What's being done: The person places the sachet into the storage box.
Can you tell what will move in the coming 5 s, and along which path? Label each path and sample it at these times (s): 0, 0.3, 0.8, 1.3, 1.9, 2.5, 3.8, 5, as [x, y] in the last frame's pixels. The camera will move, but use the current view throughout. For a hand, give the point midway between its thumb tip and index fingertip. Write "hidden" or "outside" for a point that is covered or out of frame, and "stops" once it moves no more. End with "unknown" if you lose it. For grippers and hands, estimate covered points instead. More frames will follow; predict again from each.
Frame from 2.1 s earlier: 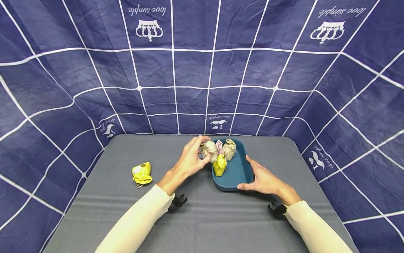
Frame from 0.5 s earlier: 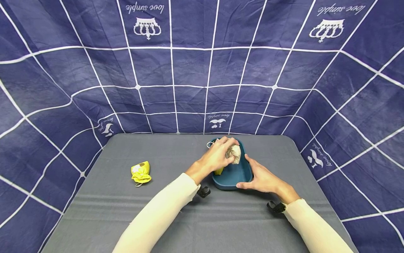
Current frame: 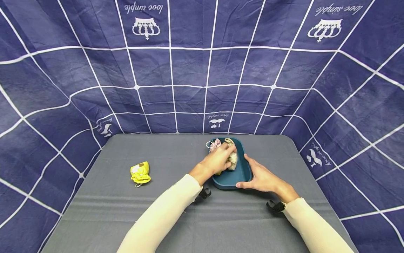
left hand: [232, 159] [232, 161] [233, 159] [219, 158] [192, 157] [166, 162] [146, 176] [144, 177]

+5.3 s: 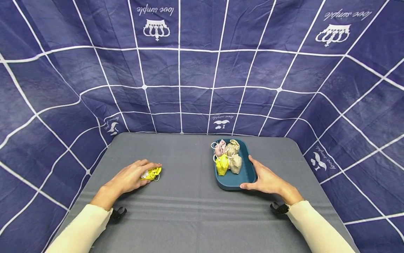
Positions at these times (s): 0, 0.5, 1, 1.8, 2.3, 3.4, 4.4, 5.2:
yellow drawstring sachet: [151, 174] [150, 174] [152, 172] [156, 175] [160, 175] [178, 173] [204, 170] [226, 167]
left hand: [150, 175] [150, 176] [152, 174] [157, 176] [162, 174] [180, 172] [208, 169] [230, 165]

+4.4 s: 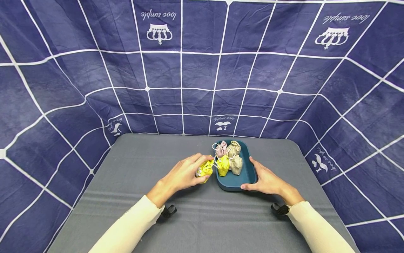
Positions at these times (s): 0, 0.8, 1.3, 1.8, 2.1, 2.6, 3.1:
yellow drawstring sachet: [205, 169] [226, 167] [236, 169] [238, 171] [237, 171] [235, 174] [235, 176]
left hand: [209, 169] [231, 165] [240, 169] [242, 171] [240, 171] [239, 174] [231, 170]

